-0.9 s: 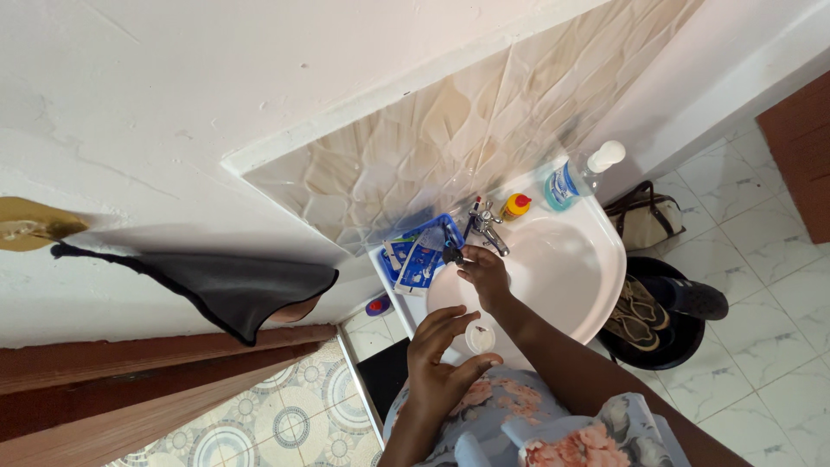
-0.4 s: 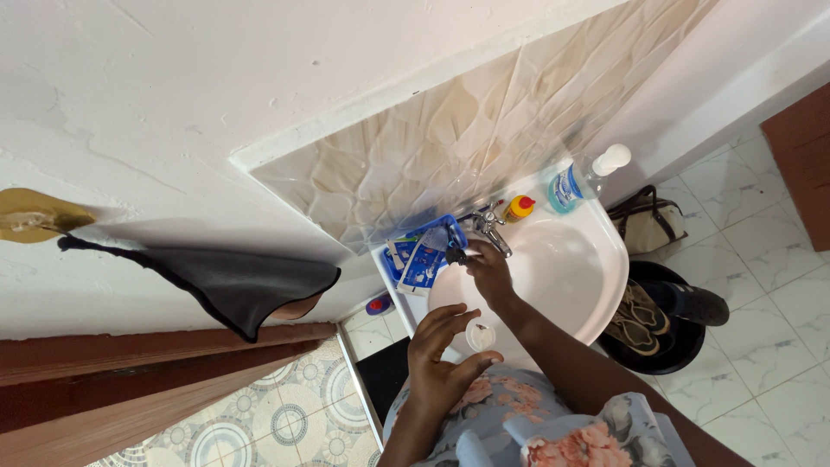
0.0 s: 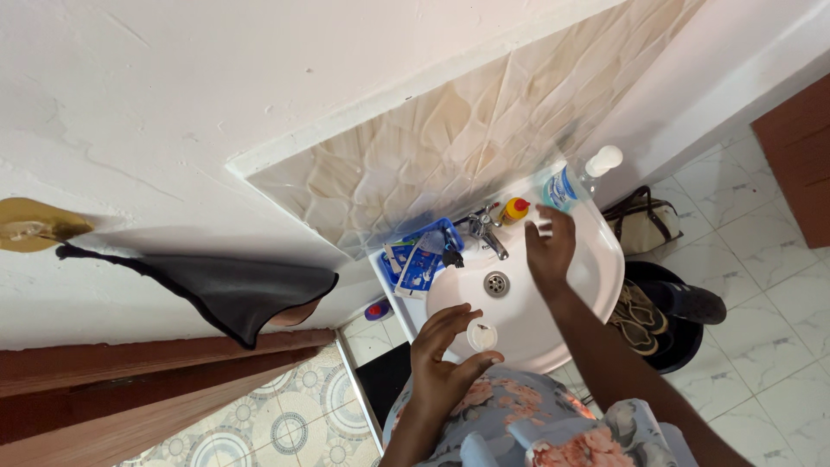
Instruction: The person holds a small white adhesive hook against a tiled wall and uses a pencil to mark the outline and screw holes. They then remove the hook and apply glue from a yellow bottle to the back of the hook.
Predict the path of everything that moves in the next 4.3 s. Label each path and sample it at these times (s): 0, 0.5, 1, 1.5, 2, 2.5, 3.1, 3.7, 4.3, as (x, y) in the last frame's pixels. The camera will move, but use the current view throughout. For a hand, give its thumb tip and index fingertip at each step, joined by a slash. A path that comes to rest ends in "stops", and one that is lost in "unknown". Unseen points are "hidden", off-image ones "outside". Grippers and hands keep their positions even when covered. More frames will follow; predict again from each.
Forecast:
small round white adhesive hook: (482, 335) (477, 340) (476, 336) (483, 326) (506, 292) (509, 294) (521, 295) (508, 276) (514, 275)
yellow glue bottle with red cap: (515, 210) (509, 211) (505, 212) (531, 231) (518, 328) (522, 339) (531, 347) (528, 325) (534, 324)
left hand: (503, 361)/(478, 316) (500, 365)/(476, 324) (499, 362)/(475, 320) (504, 352)/(482, 309) (522, 310)/(504, 278) (523, 310)/(509, 277) (536, 311)/(521, 278) (525, 287)/(509, 259) (533, 290)/(516, 258)
right hand: (524, 227)/(534, 213) (515, 213)/(519, 199) (510, 214)/(513, 207) (539, 232)/(545, 222) (530, 330)/(535, 319) (530, 341)/(535, 330) (543, 339)/(553, 336) (568, 333)/(570, 319) (525, 346)/(532, 296)

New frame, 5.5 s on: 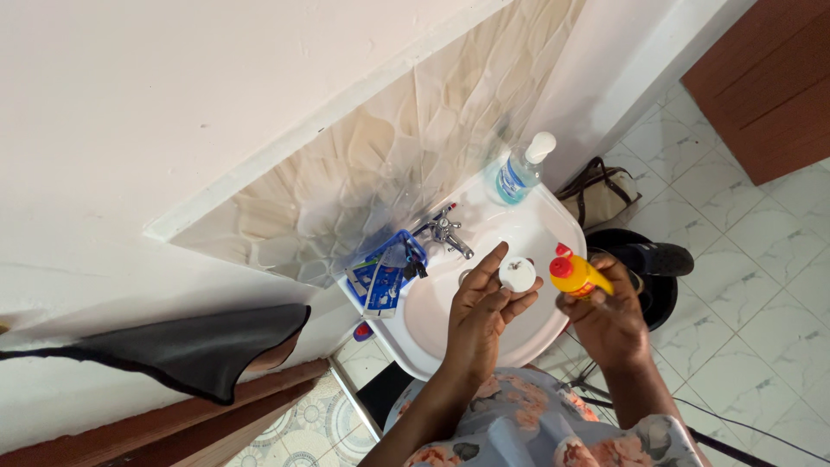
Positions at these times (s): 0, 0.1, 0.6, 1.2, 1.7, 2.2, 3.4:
yellow glue bottle with red cap: (578, 276) (596, 270) (600, 264) (613, 257) (593, 260) (587, 258) (581, 259)
left hand: (505, 289)/(505, 248) (509, 289)/(510, 248) (519, 298)/(515, 252) stops
right hand: (603, 293)/(594, 263) (623, 290)/(608, 257) (628, 270)/(605, 241) (623, 267)/(638, 219) (591, 276)/(624, 219) (580, 276)/(616, 215) (575, 279)/(604, 217)

